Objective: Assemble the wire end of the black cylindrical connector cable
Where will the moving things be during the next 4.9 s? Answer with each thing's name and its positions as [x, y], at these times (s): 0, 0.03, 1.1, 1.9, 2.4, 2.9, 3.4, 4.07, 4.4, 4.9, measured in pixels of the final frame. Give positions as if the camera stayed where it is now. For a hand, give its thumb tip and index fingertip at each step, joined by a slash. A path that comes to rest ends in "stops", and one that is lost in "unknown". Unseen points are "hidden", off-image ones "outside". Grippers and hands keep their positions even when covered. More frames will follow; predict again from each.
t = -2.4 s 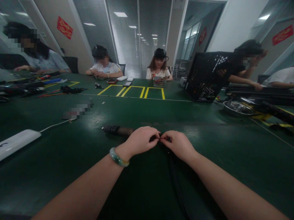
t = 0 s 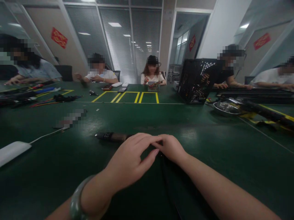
left hand: [153, 153]/[159, 143] [153, 150]/[159, 140] [149, 144]/[151, 141] stops

